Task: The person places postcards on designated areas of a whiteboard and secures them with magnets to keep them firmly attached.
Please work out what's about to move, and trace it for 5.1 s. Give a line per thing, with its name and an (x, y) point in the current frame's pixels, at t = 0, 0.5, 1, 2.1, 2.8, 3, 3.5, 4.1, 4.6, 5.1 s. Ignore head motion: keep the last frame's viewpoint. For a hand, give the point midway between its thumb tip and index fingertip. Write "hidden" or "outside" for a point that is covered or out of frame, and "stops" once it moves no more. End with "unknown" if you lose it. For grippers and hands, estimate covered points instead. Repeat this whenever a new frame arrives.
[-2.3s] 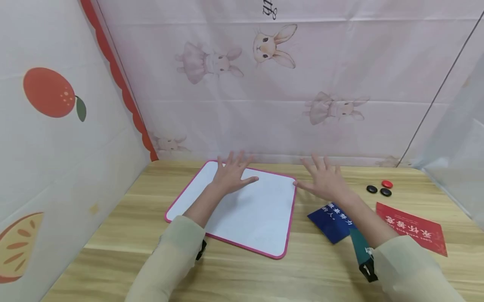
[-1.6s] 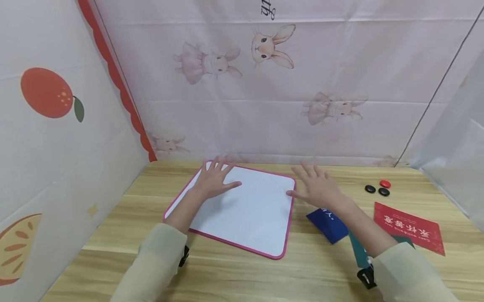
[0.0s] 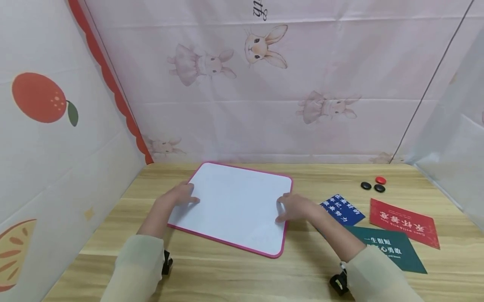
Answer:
pink-framed whiteboard: (235, 206) (235, 206) (235, 207) (235, 209) (236, 210) (237, 211) (237, 211) (237, 213) stops
left hand: (193, 192) (193, 194) (193, 197) (185, 197) (184, 202) (184, 203) (184, 205) (182, 208) stops
right hand: (273, 211) (272, 211) (273, 210) (280, 202) (285, 210) (286, 210) (288, 212) stops

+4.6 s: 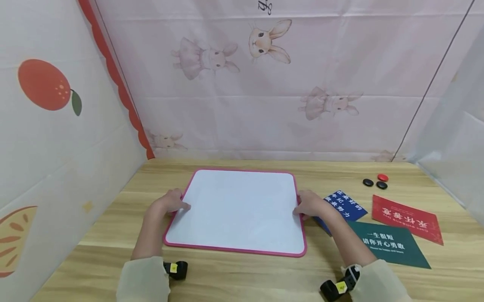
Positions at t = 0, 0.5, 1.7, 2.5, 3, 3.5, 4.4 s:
left hand: (184, 204) (183, 205) (184, 206) (185, 192) (184, 191) unknown
right hand: (290, 205) (292, 206) (294, 207) (296, 204) (297, 202) (302, 188) unknown

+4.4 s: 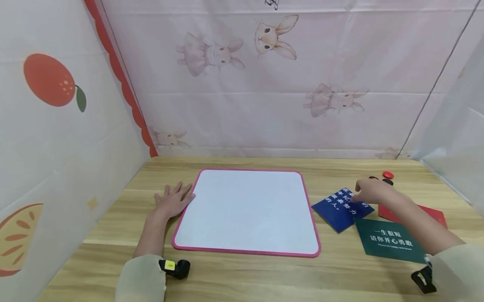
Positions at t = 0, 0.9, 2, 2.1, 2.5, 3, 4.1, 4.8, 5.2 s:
green postcard: (395, 241) (395, 241) (386, 231) (384, 230) (372, 227) (356, 220) (336, 209) (324, 203) (319, 199)

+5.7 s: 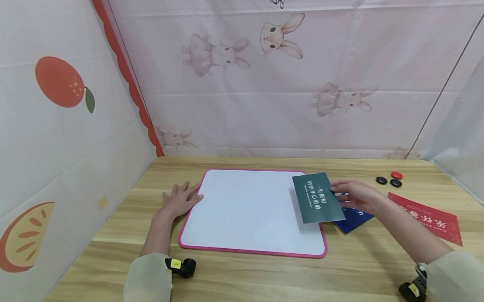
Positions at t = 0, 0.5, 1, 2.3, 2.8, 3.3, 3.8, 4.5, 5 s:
green postcard: (318, 197) (312, 197) (306, 195) (296, 198) (294, 201) stops
right hand: (325, 187) (321, 186) (315, 186) (306, 189) (304, 191) (304, 193) stops

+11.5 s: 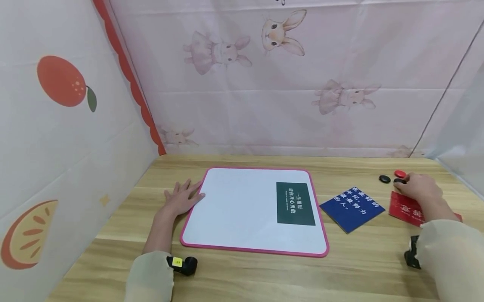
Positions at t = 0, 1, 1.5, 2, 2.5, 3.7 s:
round black magnet: hidden (389, 174) (381, 173) (372, 171) (365, 172) (346, 171)

